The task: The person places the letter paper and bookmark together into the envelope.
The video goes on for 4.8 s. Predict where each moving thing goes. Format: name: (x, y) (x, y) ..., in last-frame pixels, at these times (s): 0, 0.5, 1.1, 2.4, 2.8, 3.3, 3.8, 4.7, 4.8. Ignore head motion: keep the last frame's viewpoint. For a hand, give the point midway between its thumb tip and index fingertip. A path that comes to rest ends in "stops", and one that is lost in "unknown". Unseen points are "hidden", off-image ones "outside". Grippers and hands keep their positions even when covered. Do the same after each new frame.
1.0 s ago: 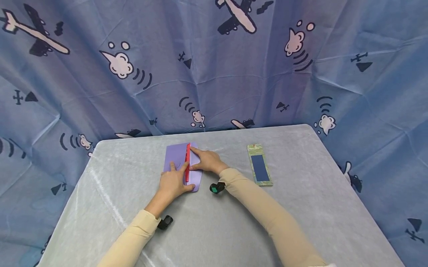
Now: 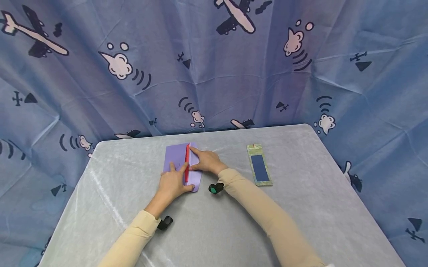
right hand: (197, 158) (196, 158) (195, 158) (195, 161) (196, 161) (201, 160) (214, 159) (251, 151) (254, 151)

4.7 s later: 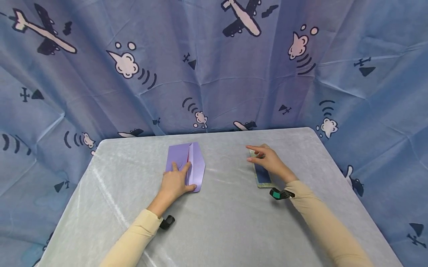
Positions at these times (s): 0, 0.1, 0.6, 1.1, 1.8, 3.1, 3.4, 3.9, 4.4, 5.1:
green and blue bookmark: (262, 169) (262, 169) (261, 167) (262, 166) (262, 164) (254, 158) (250, 159) (243, 159) (233, 159) (221, 163)
right hand: (254, 152) (256, 153) (262, 158) (263, 157) (266, 153) (259, 147) (255, 148) (249, 149) (241, 151) (228, 154)

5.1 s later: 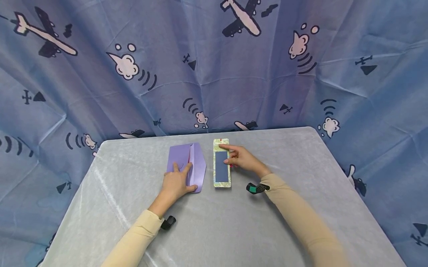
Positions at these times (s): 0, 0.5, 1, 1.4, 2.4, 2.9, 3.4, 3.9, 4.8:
green and blue bookmark: (221, 163) (213, 164) (207, 164) (206, 163) (199, 164) (198, 164) stops
right hand: (228, 154) (220, 155) (215, 155) (213, 154) (207, 155) (206, 156) stops

